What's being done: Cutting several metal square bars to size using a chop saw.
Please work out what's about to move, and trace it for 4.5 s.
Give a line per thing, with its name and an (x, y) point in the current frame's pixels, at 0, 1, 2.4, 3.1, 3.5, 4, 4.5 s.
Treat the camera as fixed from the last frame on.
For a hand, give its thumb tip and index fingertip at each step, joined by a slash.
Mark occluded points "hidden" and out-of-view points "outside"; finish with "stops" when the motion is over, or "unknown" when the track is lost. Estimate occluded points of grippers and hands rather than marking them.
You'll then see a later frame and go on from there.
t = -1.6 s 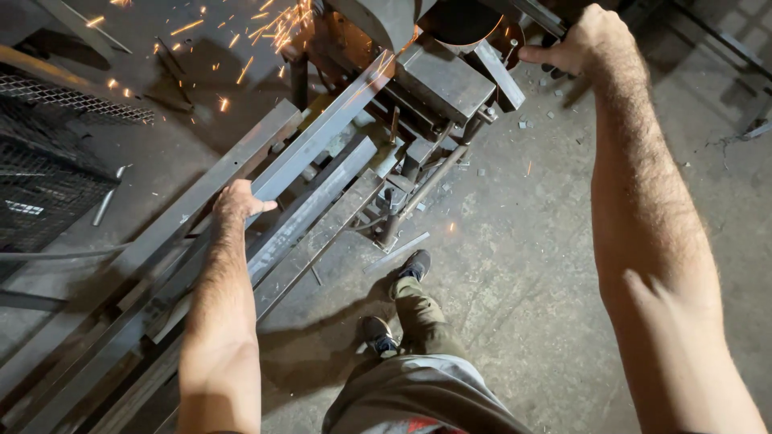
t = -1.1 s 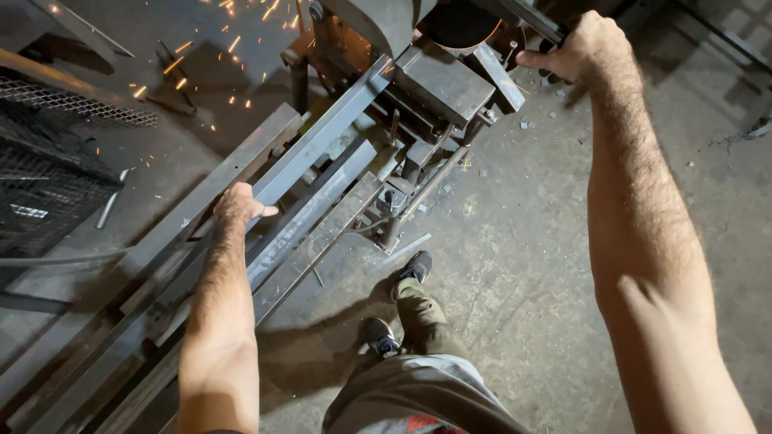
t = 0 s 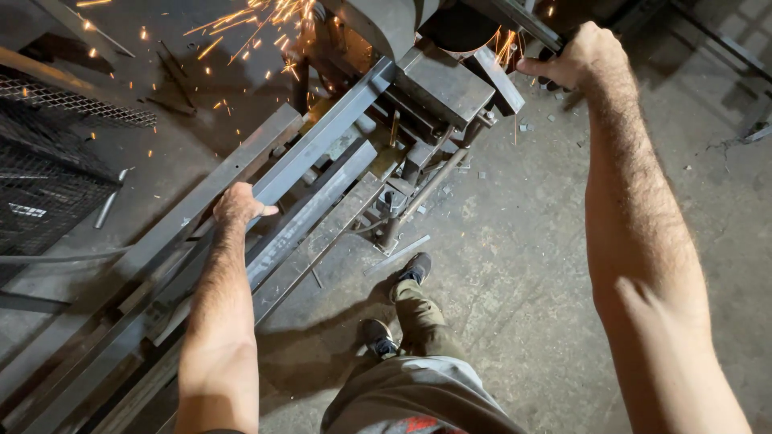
long grey metal bar: (229, 223) (231, 220) (236, 219) (226, 232) (220, 242) (219, 245) (219, 250)
chop saw head with handle: (440, 12) (444, 7) outside outside outside stops
right hand: (523, 74)/(568, 47) (523, 85)/(561, 75) (524, 76)/(551, 63) (526, 76)/(572, 60) (523, 48)/(583, 32) (515, 39)/(560, 13) (517, 22)/(565, 9)

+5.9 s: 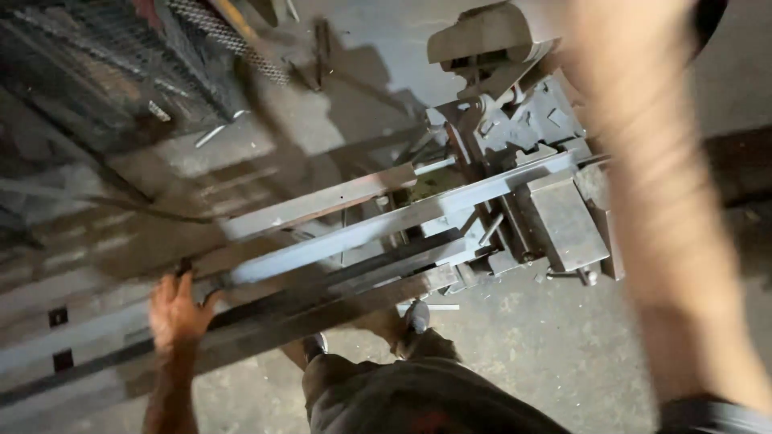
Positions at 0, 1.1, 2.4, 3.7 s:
long grey metal bar: (259, 268) (325, 383) (347, 414) (294, 284)
chop saw head with handle: (567, 36) (495, 51) (495, 51) hidden
left hand: (220, 294)/(188, 275) outside outside/(242, 424) (106, 424)/(98, 393)
right hand: (436, 132)/(461, 96) (463, 285)/(478, 272) (448, 413)/(408, 370) (281, 289)/(277, 306)

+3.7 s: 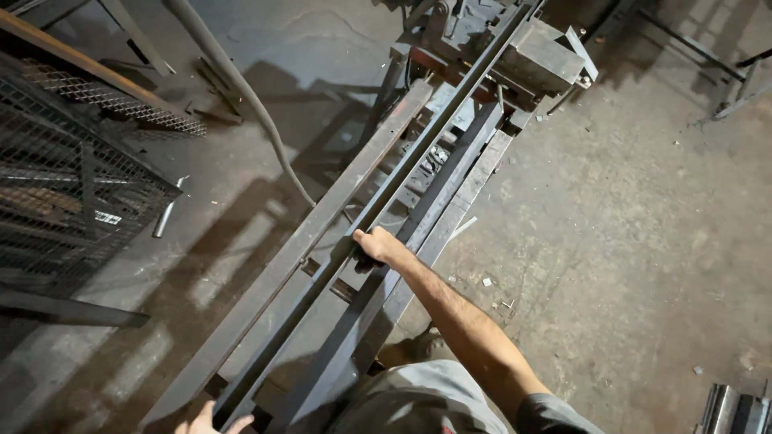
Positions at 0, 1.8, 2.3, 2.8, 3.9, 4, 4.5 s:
long grey metal bar: (359, 235) (378, 239) (370, 239) hidden (348, 191) (344, 191) (333, 185)
right hand: (355, 234)/(357, 252) (359, 285)/(365, 258) (358, 283)/(365, 261) (392, 235)/(401, 211) outside outside outside

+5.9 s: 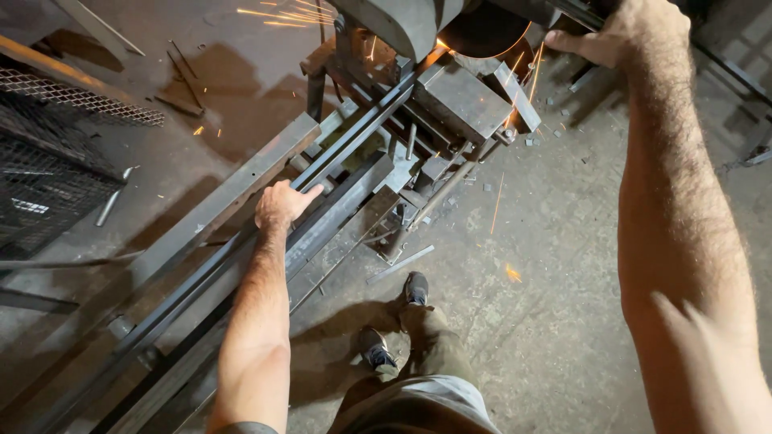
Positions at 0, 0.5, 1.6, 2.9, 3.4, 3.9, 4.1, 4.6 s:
long grey metal bar: (265, 219) (268, 212) (277, 204) stops
right hand: (554, 50)/outside (552, 61)/(611, 14) (544, 81)/(594, 64) (550, 88)/(600, 74) (548, 89)/(603, 76) (553, 89)/(604, 78) stops

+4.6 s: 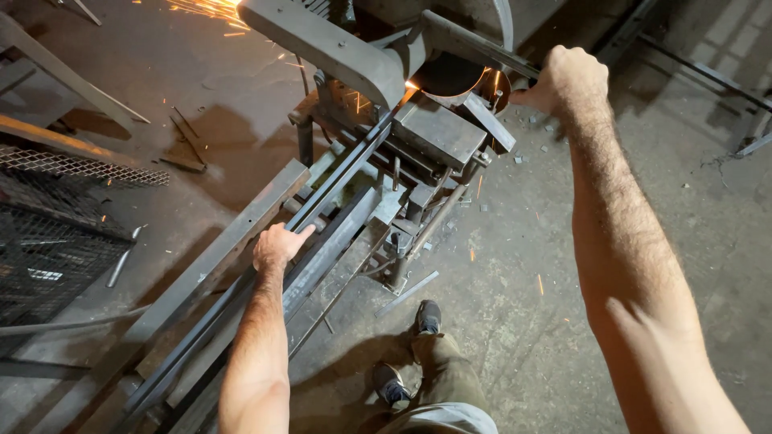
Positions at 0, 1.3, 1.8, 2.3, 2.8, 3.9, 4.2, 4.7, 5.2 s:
right hand: (510, 103)/(553, 88) (506, 109)/(546, 97) (505, 113)/(542, 101) (503, 114)/(540, 99) (500, 117)/(542, 97) (505, 119)/(542, 107) stops

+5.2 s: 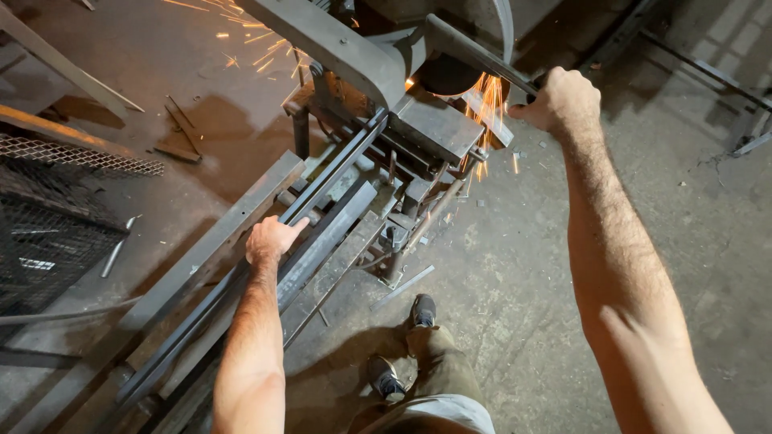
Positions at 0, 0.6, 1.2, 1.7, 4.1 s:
long grey metal bar: (267, 242) (267, 242) (267, 242) (267, 242) (213, 286)
left hand: (309, 222)/(280, 224) (308, 221)/(280, 224) (309, 221)/(281, 224) (309, 220)/(280, 224) (203, 331)/(155, 329)

